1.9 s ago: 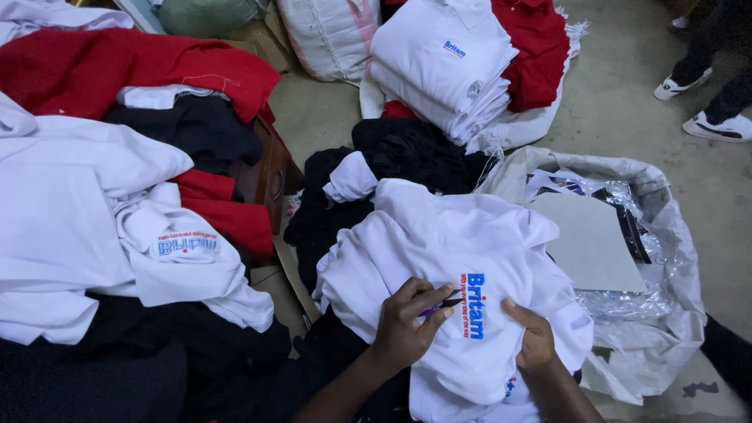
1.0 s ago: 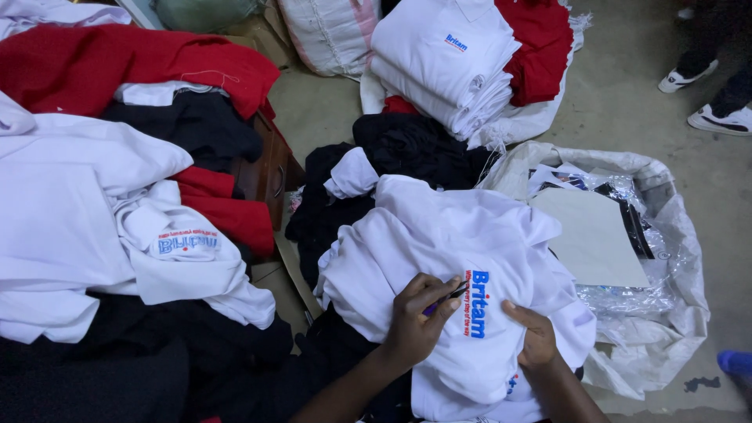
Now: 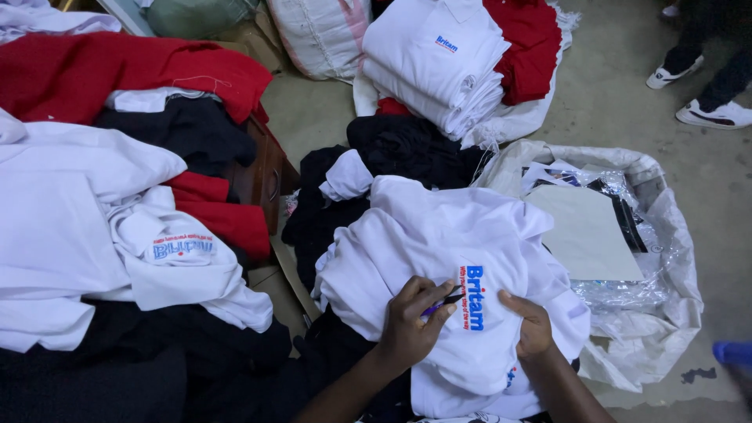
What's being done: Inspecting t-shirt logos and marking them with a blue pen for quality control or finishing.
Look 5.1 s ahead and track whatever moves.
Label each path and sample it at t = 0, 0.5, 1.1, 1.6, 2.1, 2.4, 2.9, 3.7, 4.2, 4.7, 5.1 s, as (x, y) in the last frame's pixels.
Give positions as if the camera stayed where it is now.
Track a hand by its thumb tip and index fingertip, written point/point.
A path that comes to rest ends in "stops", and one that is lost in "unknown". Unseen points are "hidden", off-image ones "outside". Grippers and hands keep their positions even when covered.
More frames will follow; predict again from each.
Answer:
left hand: (456, 308)/(453, 283) (451, 309)/(454, 285) (449, 304)/(454, 288) (452, 307)/(453, 285) (448, 315)/(457, 292) (448, 317)/(458, 293) (450, 309)/(458, 293) (456, 319)/(459, 296) (455, 319)/(460, 298) (451, 314)/(459, 297) (449, 317)/(454, 296)
right hand: (509, 300)/(485, 294) (513, 307)/(498, 304) (508, 312)/(497, 303) (509, 305)/(498, 295) (509, 293)/(493, 289) (511, 295)/(496, 289) (509, 299)/(495, 289) (508, 298)/(504, 279) (508, 301)/(504, 282) stops

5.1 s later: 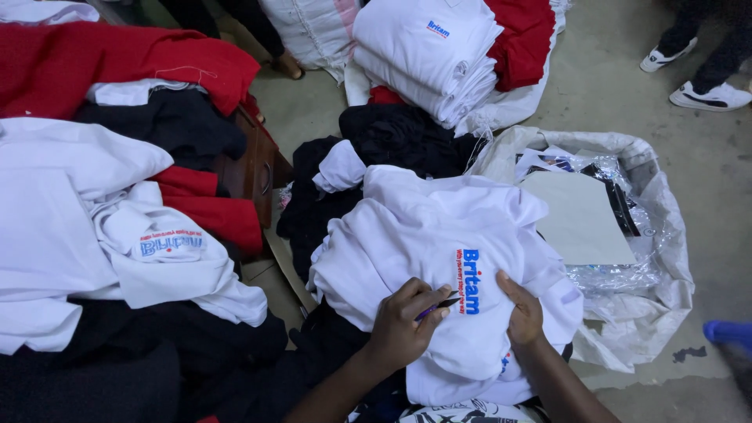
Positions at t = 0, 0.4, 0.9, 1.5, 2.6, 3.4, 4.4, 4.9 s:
purple pen-like thread snips: (437, 307) (437, 308) (435, 302) (438, 313) (441, 313) (441, 317) stops
left hand: (444, 312)/(449, 290) (445, 311)/(449, 291) (446, 308)/(449, 288) (445, 319)/(453, 296) (449, 317)/(455, 297) (447, 320)/(454, 298) (453, 330)/(457, 306) (457, 326)/(458, 303)
right hand: (502, 292)/(498, 277) (500, 297)/(499, 279) (499, 295)/(499, 278) (499, 297)/(500, 278) (501, 295)/(499, 278) (509, 285)/(500, 277) (511, 287)/(498, 277) (508, 279)/(479, 283)

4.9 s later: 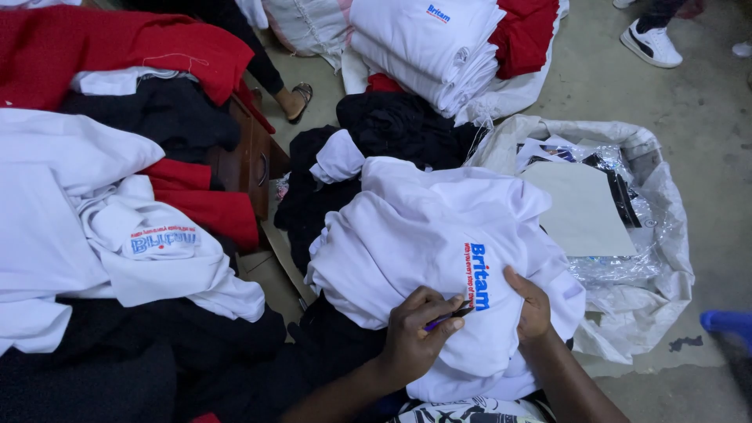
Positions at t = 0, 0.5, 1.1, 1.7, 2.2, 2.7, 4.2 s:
purple pen-like thread snips: (448, 317) (443, 318) (448, 311) (448, 306) (449, 305) (428, 374) (366, 233)
white t-shirt with Britam logo: (449, 251) (450, 259) (448, 261) (451, 259) (452, 260) (451, 268) (424, 279)
left hand: (461, 323)/(462, 300) (454, 321)/(457, 304) (462, 315)/(461, 291) (463, 313)/(464, 290) (466, 308)/(467, 291) (444, 371)/(461, 367) (377, 225)/(377, 230)
right hand: (512, 274)/(482, 278) (492, 310)/(502, 291) (495, 307)/(487, 288) (493, 309)/(487, 292) (495, 305)/(488, 288) (504, 320)/(493, 290) (393, 259)/(397, 252)

